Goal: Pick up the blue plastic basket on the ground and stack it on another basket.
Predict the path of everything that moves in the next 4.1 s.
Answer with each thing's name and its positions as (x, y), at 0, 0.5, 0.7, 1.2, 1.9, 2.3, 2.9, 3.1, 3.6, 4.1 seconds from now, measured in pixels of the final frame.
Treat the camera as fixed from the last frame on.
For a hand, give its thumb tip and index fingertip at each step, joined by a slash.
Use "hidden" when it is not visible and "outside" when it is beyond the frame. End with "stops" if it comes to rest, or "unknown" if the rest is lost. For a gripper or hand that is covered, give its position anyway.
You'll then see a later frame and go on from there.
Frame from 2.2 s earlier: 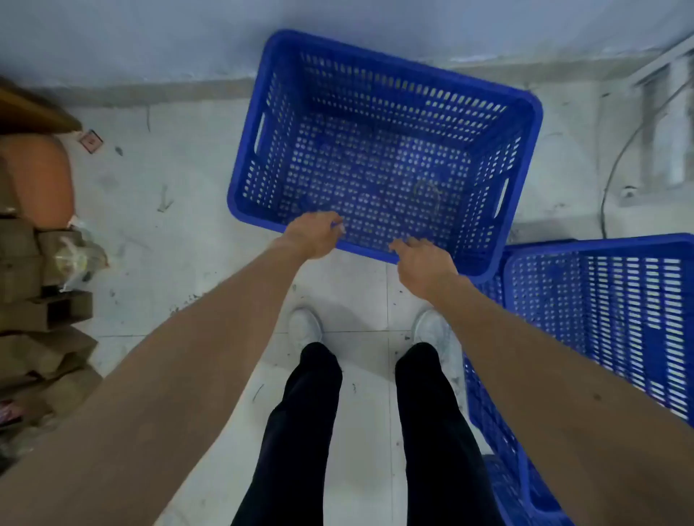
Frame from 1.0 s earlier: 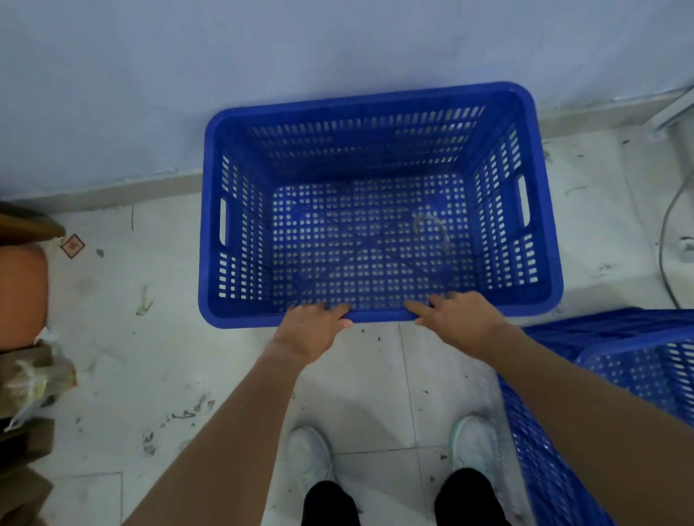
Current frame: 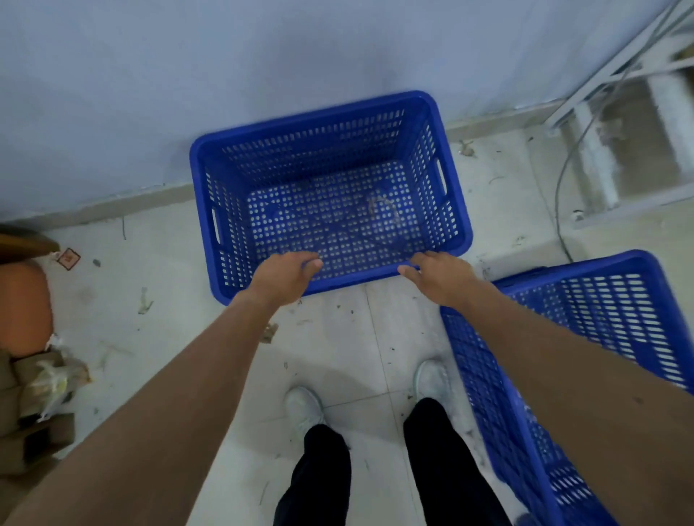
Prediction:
blue plastic basket: (580, 369) (580, 369) (580, 369) (580, 369) (580, 369) (580, 387) (564, 382) (558, 379) (563, 383) (668, 418)
left hand: (318, 259)/(315, 255) (530, 288)/(480, 292) outside/(648, 404) outside (597, 446)/(561, 448) (524, 396)/(505, 391) (512, 394)/(503, 389) (515, 395)/(505, 390) (517, 424)/(509, 414) (604, 454)/(586, 430)
right hand: (405, 265)/(417, 263) (604, 342)/(599, 315) outside outside outside (691, 443)/outside outside outside outside outside

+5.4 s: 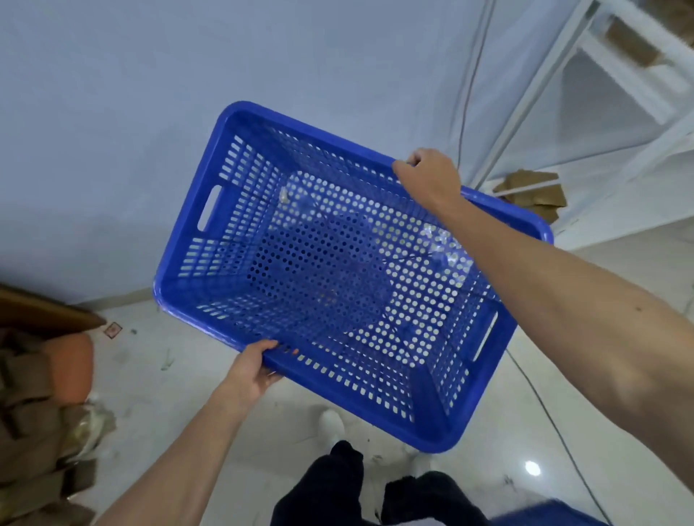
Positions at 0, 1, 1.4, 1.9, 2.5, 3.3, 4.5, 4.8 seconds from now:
blue plastic basket: (349, 273) (291, 254) (302, 254) (297, 256) (305, 260) (291, 245) stops
left hand: (279, 346)/(280, 341) (279, 327)/(281, 325) (286, 318)/(286, 318) (284, 316)/(284, 317) (298, 308)/(296, 307) (284, 294)/(298, 314) (241, 316)/(249, 306) (240, 313)/(248, 303)
right hand: (398, 165)/(407, 177) (277, 159)/(282, 161) (284, 165)/(284, 163) (286, 177)/(289, 173) (293, 179)/(295, 173) (329, 283)/(324, 271) (333, 291)/(331, 280) (334, 290)/(332, 278)

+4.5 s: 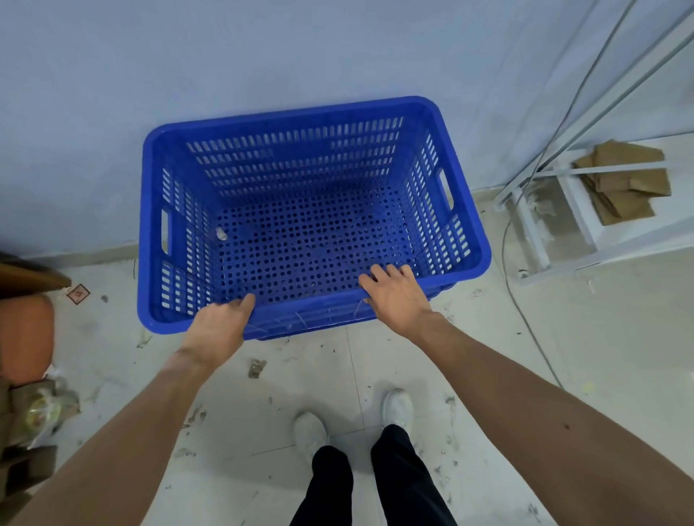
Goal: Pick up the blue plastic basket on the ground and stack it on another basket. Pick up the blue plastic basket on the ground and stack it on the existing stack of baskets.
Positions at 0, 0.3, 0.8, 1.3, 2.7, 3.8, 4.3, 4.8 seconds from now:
left hand: (232, 321)/(244, 305) (230, 316)/(242, 301) (244, 323)/(253, 307) (275, 318)/(252, 301) (321, 277)/(284, 295) outside outside outside
right hand: (369, 295)/(366, 278) (370, 293)/(368, 274) (373, 298)/(376, 279) (357, 299)/(374, 283) (477, 251)/(513, 271) outside outside outside

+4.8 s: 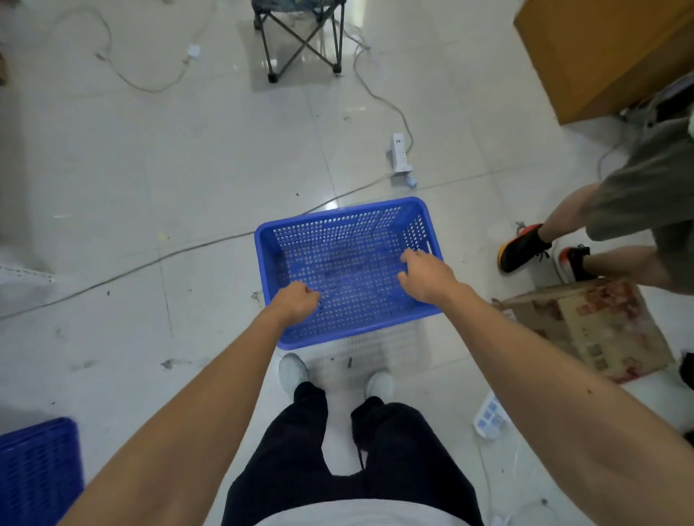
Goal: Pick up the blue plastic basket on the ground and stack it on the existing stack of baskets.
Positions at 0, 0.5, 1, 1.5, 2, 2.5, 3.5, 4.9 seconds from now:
lighter blue plastic basket: (349, 273) (349, 273) (349, 273) (349, 273) (351, 273) (348, 281) (279, 289) outside
left hand: (318, 296)/(309, 306) (353, 302)/(352, 315) (350, 319)/(354, 330) (353, 326)/(360, 332) (356, 326)/(357, 328) (354, 341)/(354, 340) (270, 407)/(272, 403) outside
right hand: (405, 270)/(406, 260) (393, 243)/(394, 233) (383, 240)/(378, 230) (365, 229)/(357, 214) (359, 230)/(352, 210) (359, 222)/(351, 213) (245, 154)/(224, 156) unknown

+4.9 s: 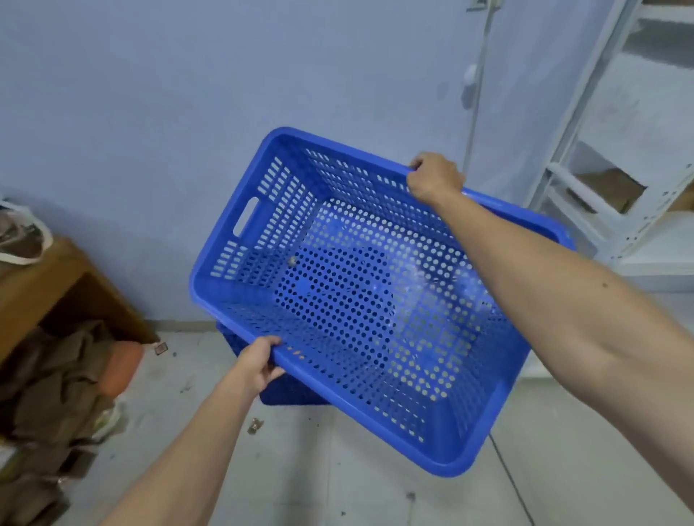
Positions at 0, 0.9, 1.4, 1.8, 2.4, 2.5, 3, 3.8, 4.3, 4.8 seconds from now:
lighter blue plastic basket: (380, 298) (309, 249) (308, 246) (315, 246) (303, 236) (302, 236) (303, 233) (303, 238) (288, 230) (288, 231)
left hand: (284, 343)/(285, 344) (264, 315)/(266, 314) (265, 302)/(264, 300) (262, 290)/(260, 289) (262, 281)/(263, 281) (263, 278)/(264, 278) (270, 278)/(271, 279) (269, 280)/(270, 283) (269, 274)/(266, 273) (263, 274)/(263, 286)
right hand: (418, 175)/(410, 169) (304, 168)/(299, 163) (304, 171)/(300, 167) (300, 180)/(299, 176) (307, 175)/(304, 170) (307, 175)/(304, 171) (313, 177)/(306, 173) (308, 196)/(300, 182) (287, 267)/(301, 273) (306, 278)/(311, 281)

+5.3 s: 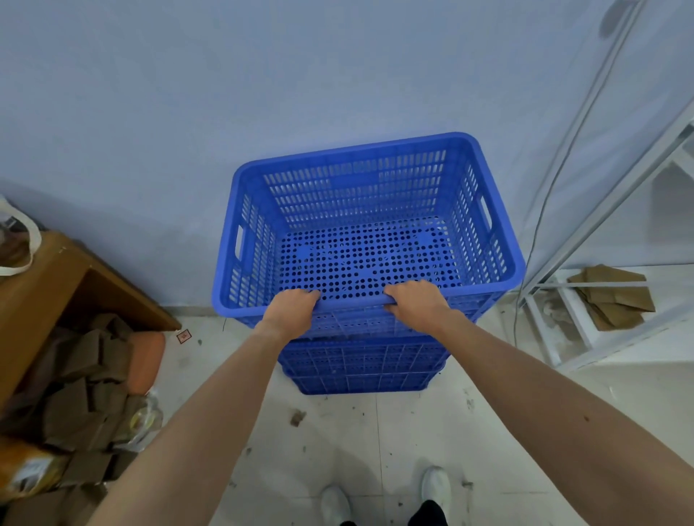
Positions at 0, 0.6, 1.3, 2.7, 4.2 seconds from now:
lighter blue plastic basket: (367, 236) (370, 230) (365, 231) (369, 230) (362, 254)
left hand: (309, 307)/(310, 302) (309, 286)/(313, 282) (308, 291)/(315, 280) (298, 290)/(314, 279) (303, 346)/(306, 291)
right hand: (387, 302)/(392, 299) (399, 283)/(405, 275) (398, 286)/(403, 277) (421, 283)/(438, 279) (438, 314)/(434, 278)

